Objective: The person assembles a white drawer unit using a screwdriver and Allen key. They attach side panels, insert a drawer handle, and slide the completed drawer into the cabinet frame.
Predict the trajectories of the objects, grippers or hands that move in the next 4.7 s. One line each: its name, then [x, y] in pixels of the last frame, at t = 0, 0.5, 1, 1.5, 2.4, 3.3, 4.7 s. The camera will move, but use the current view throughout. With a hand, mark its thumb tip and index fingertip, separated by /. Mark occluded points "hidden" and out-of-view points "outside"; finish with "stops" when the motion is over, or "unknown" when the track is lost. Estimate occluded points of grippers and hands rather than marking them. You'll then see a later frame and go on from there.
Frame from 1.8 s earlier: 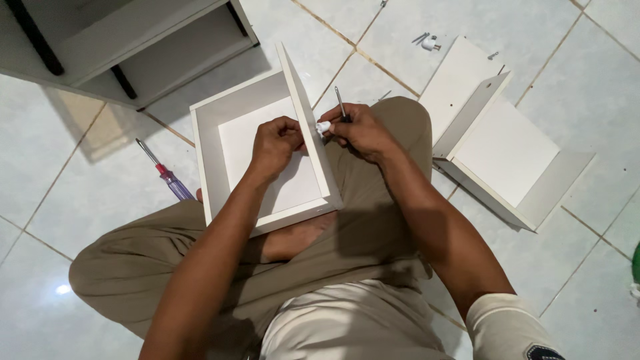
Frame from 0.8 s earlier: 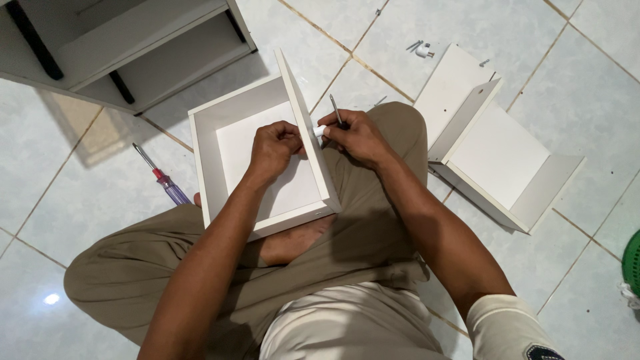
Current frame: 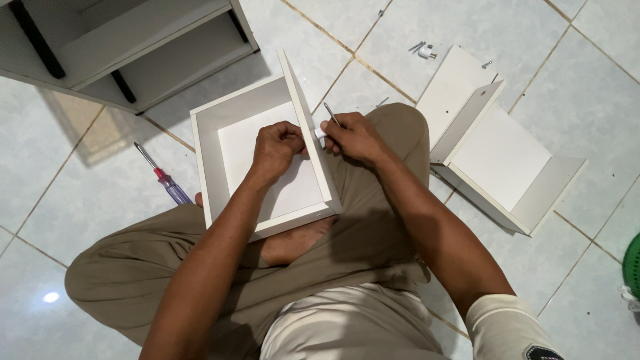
white drawer with front panel: [266, 156] [266, 156] [266, 156] [268, 156] [270, 155] [247, 165] [279, 145]
small black-handled screwdriver: [334, 118] [337, 117] [336, 118] [331, 117] [337, 117] [310, 91] [292, 135]
left hand: [303, 138]/[305, 138] [304, 137]/[304, 137] [304, 138]/[305, 137] [305, 139]/[307, 138] [309, 135]/[310, 135] [304, 103]/[307, 89] [286, 139]/[290, 143]
right hand: [324, 125]/[325, 138] [324, 131]/[322, 130] [321, 131]/[320, 130] [323, 126]/[327, 136] [324, 131]/[325, 129] [321, 87]/[313, 80] [336, 112]/[333, 113]

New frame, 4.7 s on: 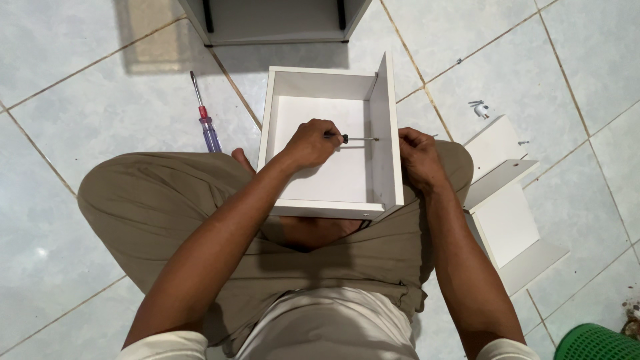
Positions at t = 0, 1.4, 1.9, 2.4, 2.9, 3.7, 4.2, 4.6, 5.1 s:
white drawer with front panel: [328, 140] [341, 138] [342, 139] [345, 139] [346, 139] [341, 138] stops
small black-handled screwdriver: [346, 138] [357, 135] [357, 136] [360, 136] [359, 134] [358, 136] stops
left hand: [341, 139]/[338, 143] [352, 136]/[350, 139] [352, 136]/[349, 142] [352, 136]/[352, 141] [357, 132]/[353, 138] [356, 131]/[348, 141] [355, 133]/[352, 137] [356, 128]/[349, 133] [352, 138]/[345, 139]
right hand: [391, 137]/[386, 136] [403, 140]/[401, 135] [404, 141]/[404, 134] [409, 141]/[407, 135] [410, 140]/[408, 135] [404, 137]/[401, 132] [403, 136]/[400, 129] [401, 132]/[398, 128] [399, 134]/[393, 136]

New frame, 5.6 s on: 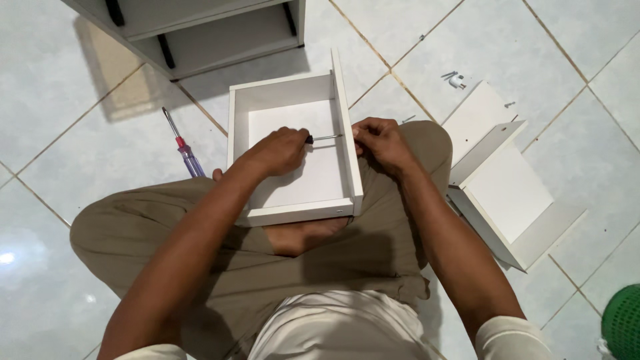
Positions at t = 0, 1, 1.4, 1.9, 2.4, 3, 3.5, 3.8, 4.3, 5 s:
left hand: [305, 147]/[304, 144] [292, 152]/[293, 144] [292, 147]/[297, 139] [283, 151]/[295, 141] [290, 151]/[294, 145] [290, 142]/[293, 139] [295, 136]/[296, 131] [295, 135]/[297, 134] [290, 138]/[294, 135] [298, 140]/[296, 134]
right hand: [352, 129]/[349, 132] [352, 131]/[345, 135] [352, 131]/[347, 137] [349, 130]/[349, 142] [347, 131]/[351, 138] [350, 121]/[356, 130] [355, 119]/[361, 125] [356, 116]/[362, 124] [354, 118]/[361, 122] [355, 120]/[360, 128]

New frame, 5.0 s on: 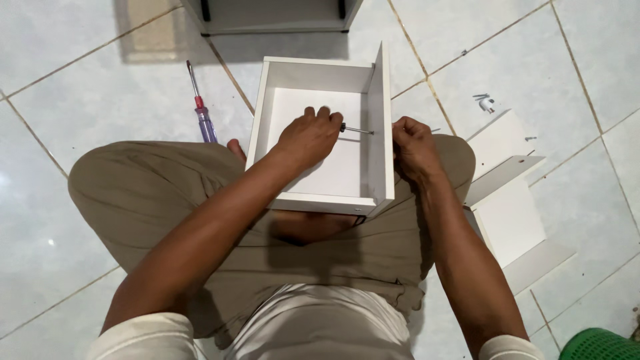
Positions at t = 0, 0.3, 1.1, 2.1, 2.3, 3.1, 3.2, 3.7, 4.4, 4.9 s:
white drawer with front panel: [320, 135] [320, 136] [321, 135] [322, 140] [318, 144] [319, 147] [320, 151] [317, 148] [320, 147] [321, 142]
small black-handled screwdriver: [343, 127] [342, 132] [342, 129] [349, 134] [352, 140] [346, 143] [342, 147] [354, 148] [362, 146] [360, 140]
left hand: [326, 132]/[325, 126] [329, 137]/[325, 135] [325, 131]/[324, 131] [350, 138]/[335, 133] [355, 140]/[327, 147] [344, 143]/[333, 150] [344, 142]/[321, 157] [355, 151]/[337, 151] [369, 141]/[335, 158] [361, 143]/[339, 140]
right hand: [387, 125]/[390, 134] [387, 125]/[389, 134] [388, 125]/[391, 135] [389, 130]/[391, 139] [386, 132]/[389, 143] [383, 139]/[377, 150] [380, 140]/[375, 157] [383, 144]/[371, 161] [389, 142]/[371, 148] [383, 135]/[371, 147]

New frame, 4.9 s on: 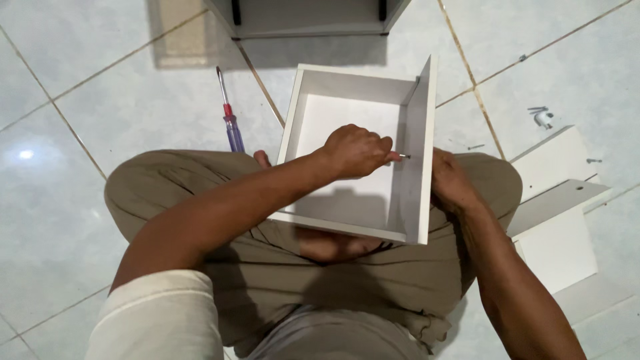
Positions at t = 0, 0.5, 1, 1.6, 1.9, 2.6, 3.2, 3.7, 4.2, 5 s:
white drawer with front panel: [355, 155] [350, 169] [318, 179] [321, 180] [377, 166] [398, 104] [382, 93] [366, 100] [351, 158] [330, 105]
white drawer knob: hidden hidden [415, 173] [415, 124] [478, 114] [449, 87] [405, 89] [374, 95] [353, 186] [333, 170]
small black-handled screwdriver: [396, 156] [273, 134] [240, 141] [228, 158] [288, 141] [252, 98] [258, 86] [258, 90] [248, 86] [230, 78]
left hand: [397, 160]/[373, 155] [306, 161]/[271, 152] [248, 166]/[243, 159] [243, 197]/[247, 188] [298, 172]/[296, 167] [274, 89]/[276, 113] [263, 89]/[265, 97] [263, 93]/[264, 103] [259, 112]/[268, 106] [238, 76]/[247, 96]
right hand: [421, 150]/[407, 162] [430, 172]/[441, 144] [439, 164]/[420, 143] [521, 118]/[433, 67] [554, 108]/[503, 64] [545, 125]/[528, 93] [493, 131]/[486, 101] [477, 129]/[471, 103] [486, 166]/[455, 136] [406, 126]/[404, 93]

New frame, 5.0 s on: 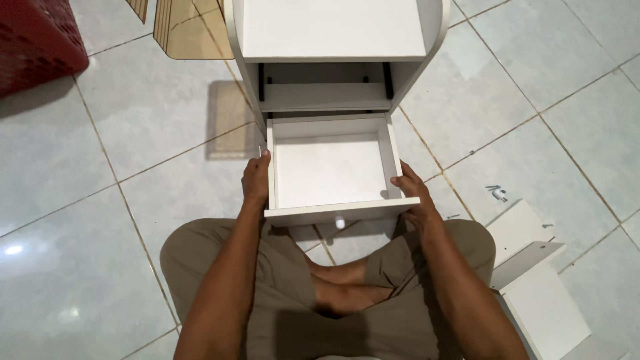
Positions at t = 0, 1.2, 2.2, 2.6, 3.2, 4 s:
white drawer with front panel: [335, 172] [329, 149] [323, 127] [323, 126] [321, 119] [321, 119]
white drawer knob: [340, 223] [329, 178] [324, 130] [323, 129] [327, 123] [327, 123]
small black-handled screwdriver: [260, 155] [253, 167] [241, 134] [243, 130] [258, 143] [484, 256]
white drawer without front panel: [545, 308] [545, 308] [545, 308] [545, 308] [545, 308] [514, 301]
left hand: [267, 153]/[270, 169] [267, 158]/[263, 170] [267, 136]/[247, 132] [272, 130]/[252, 136] [267, 141]/[268, 152] [478, 282]/[471, 262]
right hand: [394, 183]/[390, 161] [381, 140]/[381, 144] [373, 131]/[392, 120] [366, 126]/[381, 120] [543, 272]/[560, 281] [522, 348]/[526, 352]

